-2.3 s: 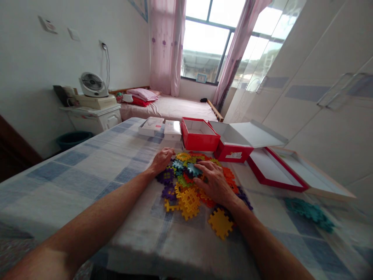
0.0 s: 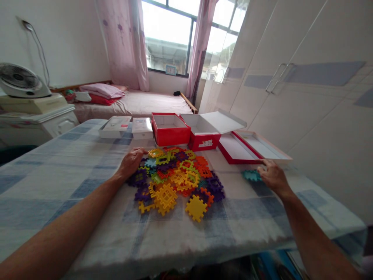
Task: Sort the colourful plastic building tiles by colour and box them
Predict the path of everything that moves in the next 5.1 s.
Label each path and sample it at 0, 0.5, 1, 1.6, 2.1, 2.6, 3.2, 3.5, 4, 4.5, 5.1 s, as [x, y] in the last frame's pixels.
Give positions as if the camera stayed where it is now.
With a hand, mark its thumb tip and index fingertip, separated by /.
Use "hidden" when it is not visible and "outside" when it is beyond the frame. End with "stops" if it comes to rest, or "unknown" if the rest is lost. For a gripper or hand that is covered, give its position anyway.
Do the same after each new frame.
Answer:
teal frame tile: [203, 184] [203, 184] [203, 184] [200, 184] [212, 174] hidden hidden hidden hidden hidden hidden
solid teal tile: [151, 163] [151, 163] [151, 163] [151, 163] [151, 163] [151, 163] [151, 163] [151, 163] [149, 164] [155, 158] [173, 150]
right hand: [259, 167]/[254, 161] [198, 178]/[194, 171] [203, 183]/[204, 180] [205, 185]/[202, 183] [216, 170]/[216, 168] [257, 164]/[258, 161] [161, 170]/[156, 161] [172, 166]/[176, 165] [151, 174]/[149, 162] [163, 161]/[154, 152] [176, 150]/[171, 147]

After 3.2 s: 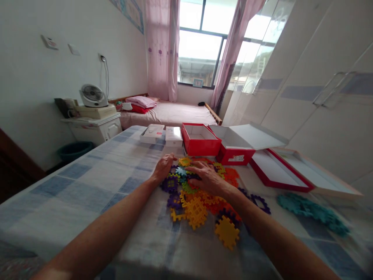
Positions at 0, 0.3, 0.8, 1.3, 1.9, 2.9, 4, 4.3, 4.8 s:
solid teal tile: [181, 171] [181, 171] [179, 172] [186, 167] [203, 162] [185, 188] hidden hidden hidden
right hand: [192, 181]/[187, 170] [202, 178]/[205, 178] [181, 182]/[179, 170] [193, 171]/[184, 161] [207, 162]/[201, 158] [183, 192]/[181, 185] [305, 192]/[306, 183] [246, 195]/[242, 182] [196, 198]/[193, 182]

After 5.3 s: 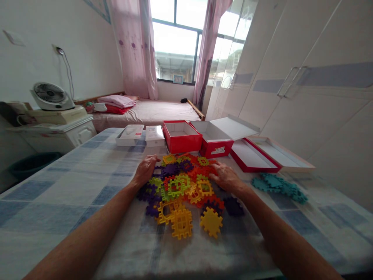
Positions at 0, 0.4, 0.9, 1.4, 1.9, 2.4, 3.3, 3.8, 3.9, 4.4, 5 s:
bunch of orange tiles: [203, 170] [204, 171] [197, 171] [196, 173] [199, 173] [203, 168] [210, 160] [295, 176] [317, 185] [318, 197] [322, 198]
right hand: [211, 175]/[207, 168] [211, 174]/[209, 164] [193, 171]/[196, 170] [196, 174]/[198, 171] [202, 171]/[202, 171] unknown

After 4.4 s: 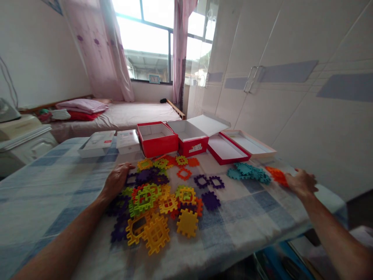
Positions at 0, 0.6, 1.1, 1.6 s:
solid orange tile: [193, 162] [192, 162] [196, 162] [184, 171]
right hand: [284, 172]/[288, 166] [191, 164]/[190, 157] [193, 159]/[194, 162] [184, 176]/[182, 171]

